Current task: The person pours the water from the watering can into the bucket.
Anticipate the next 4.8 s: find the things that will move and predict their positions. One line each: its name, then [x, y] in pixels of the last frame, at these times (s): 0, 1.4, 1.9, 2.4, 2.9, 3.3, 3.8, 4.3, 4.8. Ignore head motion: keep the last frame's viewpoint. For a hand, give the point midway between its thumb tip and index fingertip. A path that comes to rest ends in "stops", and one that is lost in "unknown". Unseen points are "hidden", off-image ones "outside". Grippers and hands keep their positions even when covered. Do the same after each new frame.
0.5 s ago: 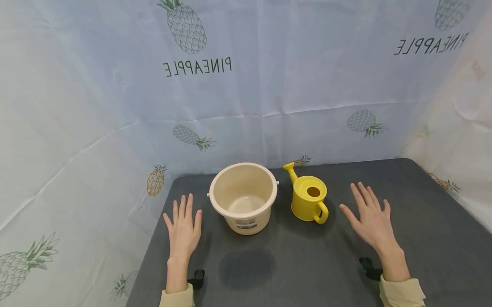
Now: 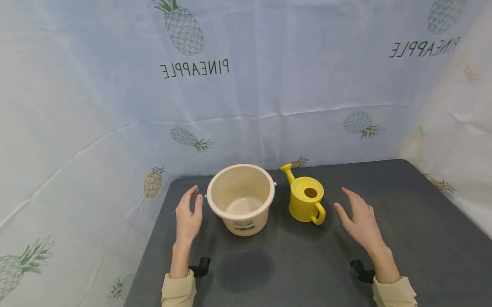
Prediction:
left hand: [197, 193] [207, 189] stops
right hand: [341, 199] [320, 210] [320, 210] [319, 209] [323, 208] [329, 205] [330, 203] stops

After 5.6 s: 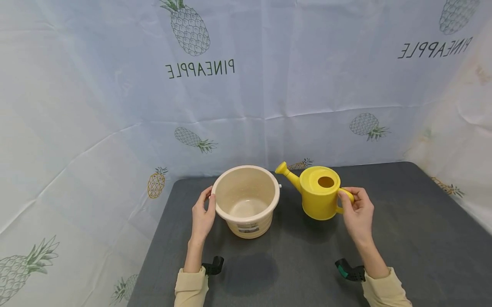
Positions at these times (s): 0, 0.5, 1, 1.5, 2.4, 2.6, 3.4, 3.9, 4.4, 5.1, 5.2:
yellow watering can: [319, 193] [315, 193] [309, 194] stops
right hand: [345, 193] [343, 192] [335, 192] [331, 190] [331, 187] stops

